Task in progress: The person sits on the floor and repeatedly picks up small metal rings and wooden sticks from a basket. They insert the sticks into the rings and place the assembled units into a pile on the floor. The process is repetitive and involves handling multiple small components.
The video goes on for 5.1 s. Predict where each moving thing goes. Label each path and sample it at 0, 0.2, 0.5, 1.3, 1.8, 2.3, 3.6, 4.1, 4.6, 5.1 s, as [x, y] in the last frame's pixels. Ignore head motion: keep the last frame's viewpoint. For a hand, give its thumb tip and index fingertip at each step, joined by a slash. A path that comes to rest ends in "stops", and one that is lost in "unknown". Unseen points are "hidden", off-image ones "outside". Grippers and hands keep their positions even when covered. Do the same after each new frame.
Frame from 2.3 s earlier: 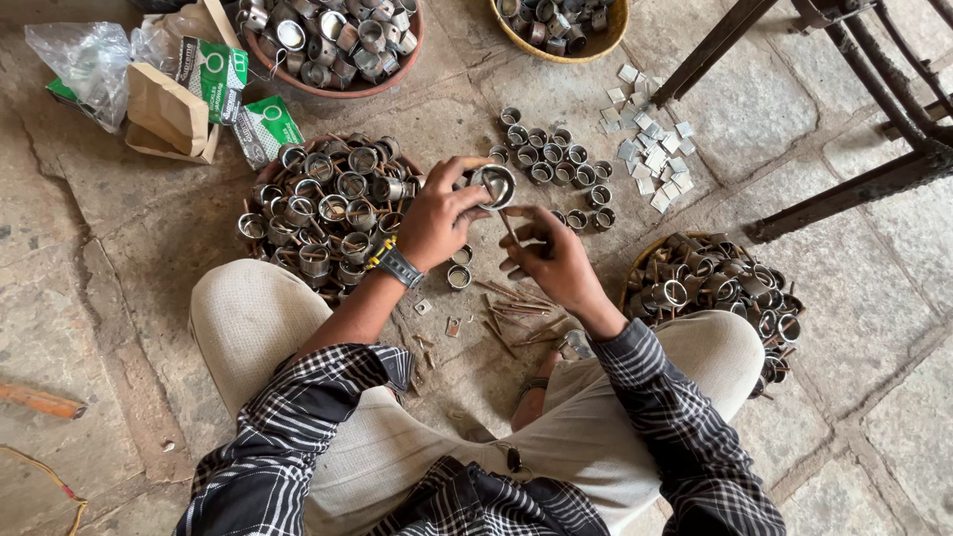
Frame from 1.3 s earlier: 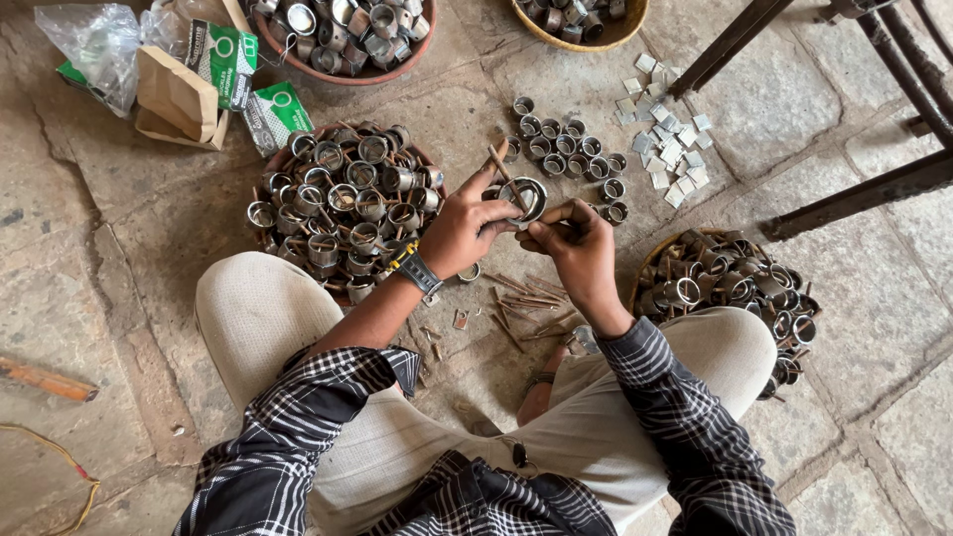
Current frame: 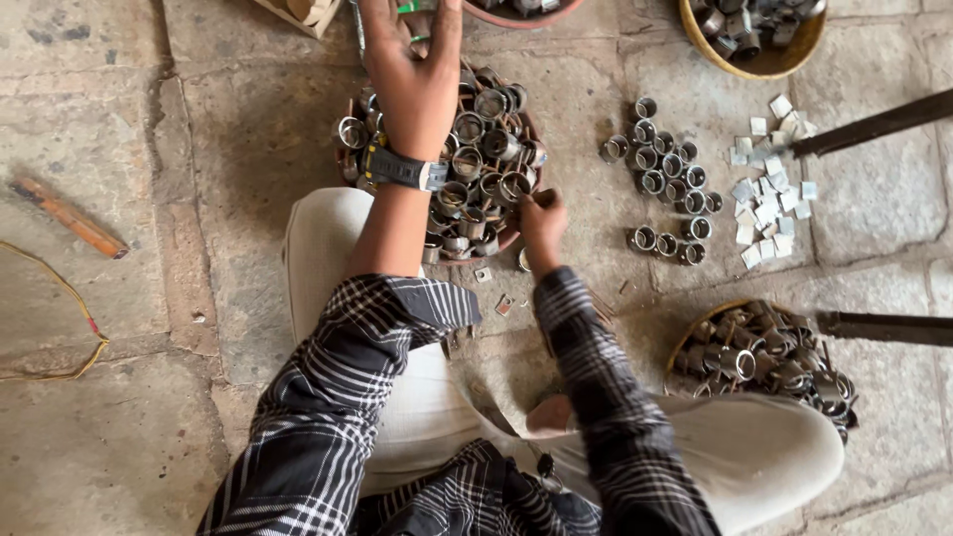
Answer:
metal ring: [514, 188] [488, 176] [480, 178] [486, 174] hidden hidden hidden hidden hidden hidden
metal ring: [642, 238] [642, 238] [642, 238] [642, 238] [608, 230] [625, 147] [645, 144] [655, 160] [649, 176] [673, 208]
thin brown stick: hidden hidden hidden hidden hidden hidden [665, 211] [650, 222] [655, 229] [670, 234]
left hand: outside outside outside outside [558, 104]/[556, 94] [620, 166]/[611, 152] [636, 178]/[631, 150] [637, 198]/[640, 170] [635, 212]/[635, 186] [648, 239]/[652, 218]
right hand: [525, 191]/[530, 197] [500, 192]/[505, 194] [494, 207]/[500, 210] [585, 225]/[595, 229] [607, 233]/[614, 228] [660, 194]/[673, 176] [667, 264]/[668, 232] [657, 264]/[652, 236] [663, 263]/[660, 246] [674, 259]/[675, 245]

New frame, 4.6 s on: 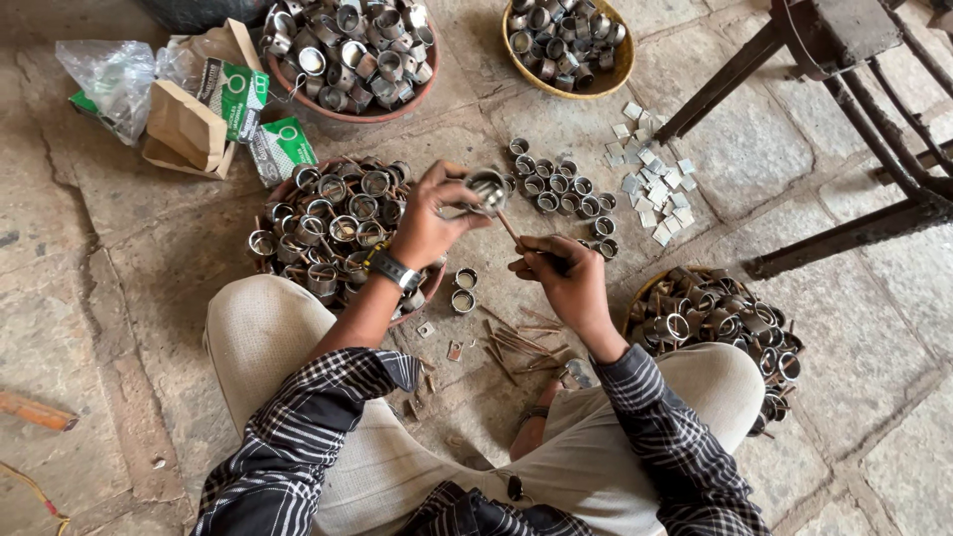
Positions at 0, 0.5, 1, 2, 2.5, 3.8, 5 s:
metal ring: [484, 191] [509, 207] [509, 208] [515, 223] [463, 253] hidden hidden
thin brown stick: [509, 229] [517, 228] [518, 227] [507, 209] [459, 244] hidden hidden
metal ring: [556, 236] [556, 236] [556, 236] [556, 236] [556, 236] [556, 236] [423, 151]
left hand: [493, 223]/[481, 203] [509, 240]/[502, 222] [509, 241]/[503, 223] [509, 249]/[511, 231] [199, 95]/[176, 88] [272, 115]/[256, 117] [397, 146]/[405, 154]
right hand: [529, 254]/[521, 241] [530, 247]/[526, 235] [529, 244]/[526, 234] [533, 229]/[531, 221] [480, 253]/[480, 255] [553, 260]/[566, 239] [487, 288]/[488, 274]

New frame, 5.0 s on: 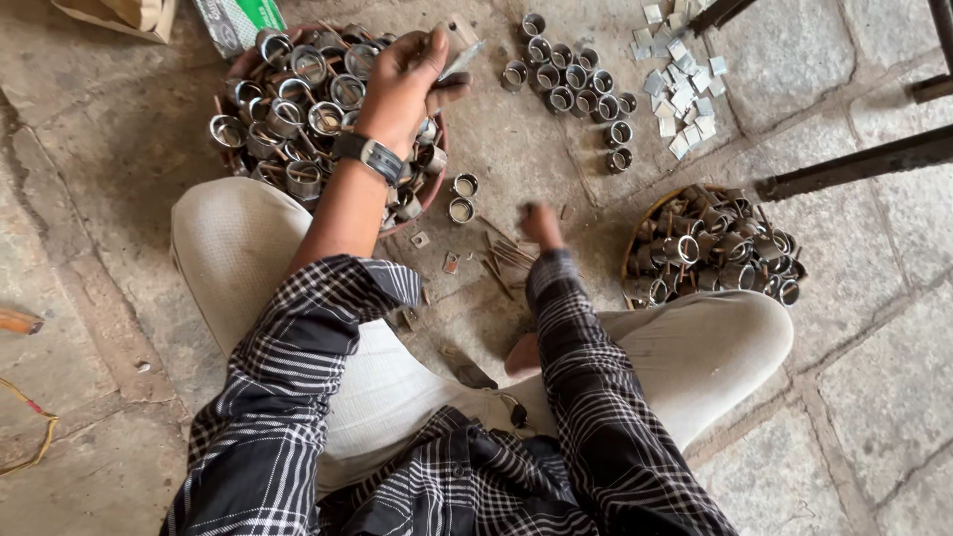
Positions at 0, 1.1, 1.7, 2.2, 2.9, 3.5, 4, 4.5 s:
metal ring: [459, 45] [486, 63] [496, 72] [506, 90] [519, 112] [542, 137] [514, 167] [423, 168]
thin brown stick: hidden [511, 191] [539, 139] [538, 150] [544, 150] [541, 123] [508, 153] [397, 157]
left hand: [444, 40]/[451, 52] [494, 103]/[482, 81] [492, 109]/[496, 89] [513, 127]/[510, 117] [511, 145]/[521, 135] [537, 172]/[542, 162] [487, 156]/[496, 76] outside
right hand: [510, 213]/[511, 198] [528, 185]/[528, 188] [557, 188]/[552, 160] [552, 187]/[549, 169] [556, 185]/[551, 167] [571, 175]/[576, 163] [531, 178]/[529, 168] [423, 167]/[427, 156]

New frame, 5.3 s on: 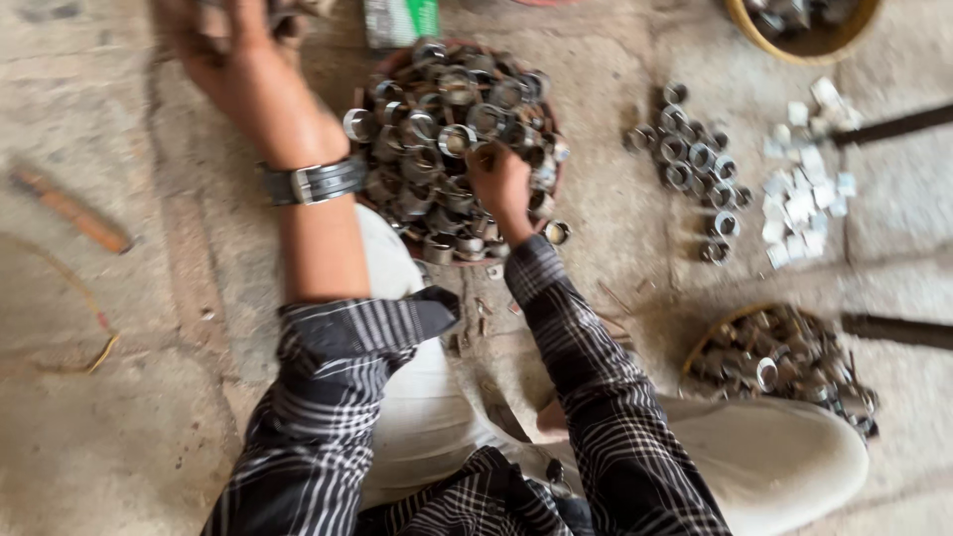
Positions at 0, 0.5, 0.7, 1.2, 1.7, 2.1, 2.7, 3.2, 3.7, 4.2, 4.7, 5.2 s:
metal ring: [570, 235] [570, 235] [575, 230] [652, 288] [698, 170] [681, 179] [695, 161] [720, 181] [728, 233] [718, 228] [733, 251] [671, 250]
thin brown stick: hidden hidden hidden hidden hidden [641, 294] [650, 213] [688, 242] [702, 256] [706, 252] [711, 227] [658, 220]
left hand: outside [491, 0]/[472, 15] [564, 62]/[556, 60] [620, 252]/[623, 236] [649, 150]/[652, 135] [642, 190]/[632, 168] [659, 172]/[661, 152] [661, 189]/[679, 172] [663, 229]/[692, 221] [667, 236]/[685, 222] [685, 257]/[693, 246] [636, 259]/[649, 254]
right hand: [474, 154]/[481, 157] [566, 255]/[559, 234] [573, 238]/[571, 234] [643, 270]/[642, 262] [630, 270]/[628, 262] [623, 302]/[621, 302] [655, 235]/[651, 231] [695, 287]/[687, 263] [704, 283]/[700, 265] [713, 288]/[709, 271] [712, 281]/[710, 270] [683, 250]/[681, 244]

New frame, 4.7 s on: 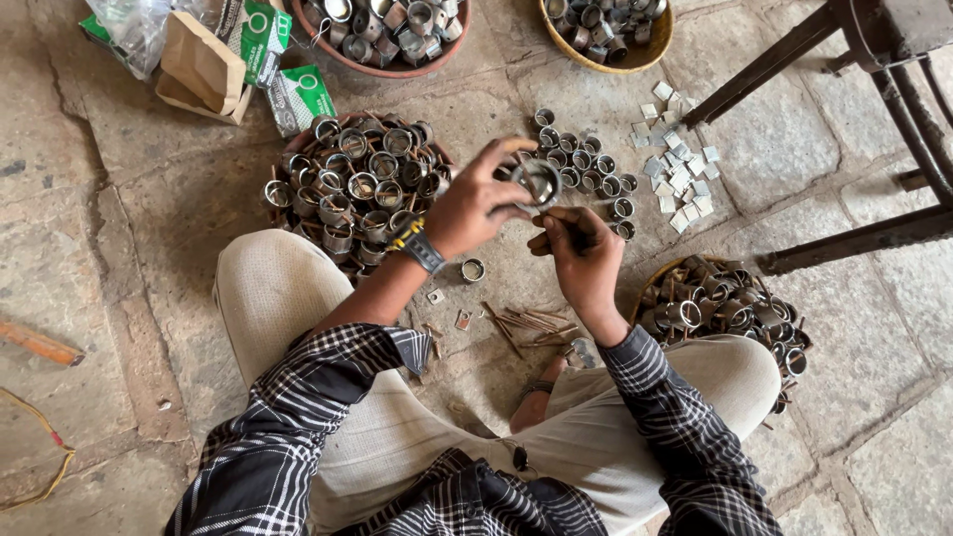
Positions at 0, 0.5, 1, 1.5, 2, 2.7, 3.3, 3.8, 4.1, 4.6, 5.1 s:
metal ring: [536, 183] [507, 204] [410, 224] [267, 161] [265, 170] [264, 171] [276, 163] stops
thin brown stick: [529, 179] [500, 194] hidden hidden hidden hidden hidden hidden hidden hidden hidden
metal ring: [624, 231] [624, 231] [624, 231] [624, 231] [624, 231] [624, 231] [624, 231] [612, 252] [600, 258] [596, 252] [473, 209]
left hand: [530, 212]/[528, 200] [498, 231]/[504, 222] [36, 128]/outside [62, 121]/[50, 127] [111, 111]/[95, 113] [124, 99]/[107, 99] [134, 96]/[122, 96] [189, 91]/[185, 86] [218, 88]/[224, 85] [328, 94]/[321, 98] [459, 213]/[466, 172]
right hand: [549, 220]/[545, 212] [527, 209]/[526, 206] [426, 218]/[429, 210] [282, 148]/[270, 143] [282, 172]/[271, 167] [269, 177]/[257, 169] [412, 132]/[396, 123] [586, 236]/[609, 225] [584, 239]/[601, 233] [579, 237]/[586, 233] [479, 220]/[481, 210]

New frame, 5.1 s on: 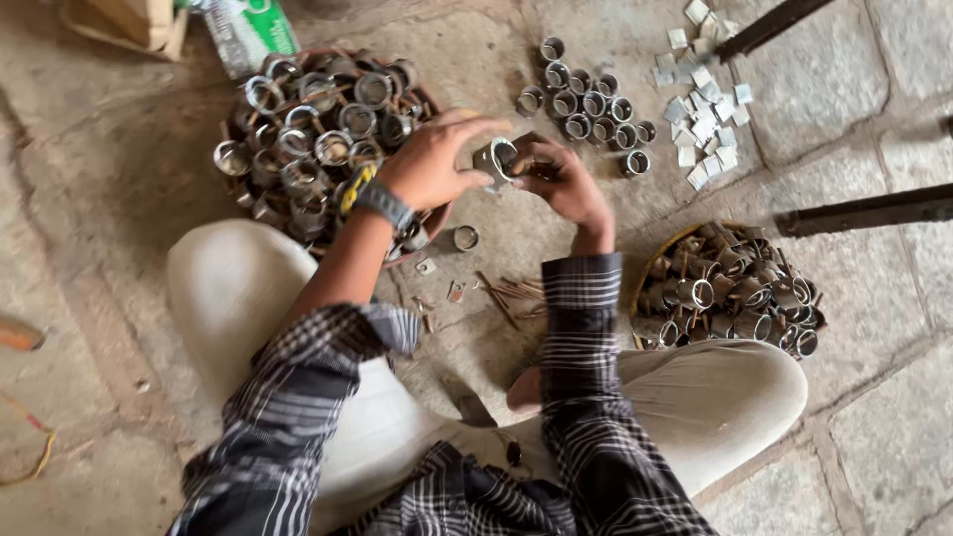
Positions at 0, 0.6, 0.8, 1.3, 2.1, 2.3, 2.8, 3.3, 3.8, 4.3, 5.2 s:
metal ring: [496, 159] [447, 166] [446, 164] [458, 160] [491, 148] [513, 161] [511, 168] [541, 198] [548, 207] [528, 209] [468, 188]
thin brown stick: hidden hidden hidden hidden [530, 188] [516, 205] [518, 203] [531, 195] [525, 169] [507, 148] [478, 160]
left hand: [493, 184]/[504, 136] [461, 124]/[455, 105] [447, 118]/[450, 106] [450, 108]/[461, 113] [485, 139]/[485, 126] [498, 159]/[494, 141] [505, 171]/[494, 145] [517, 196]/[519, 175] [520, 200]/[522, 180] [513, 198]/[514, 184] [10, 59]/outside
right hand: [511, 187]/[514, 176] [529, 242]/[530, 245] [519, 285]/[520, 267] [544, 280]/[545, 279] [537, 207]/[536, 176] [520, 236]/[519, 192] [525, 227]/[520, 190] [540, 211]/[538, 197] [542, 203]/[544, 195] [539, 196]/[545, 179] [499, 173]/[506, 174]

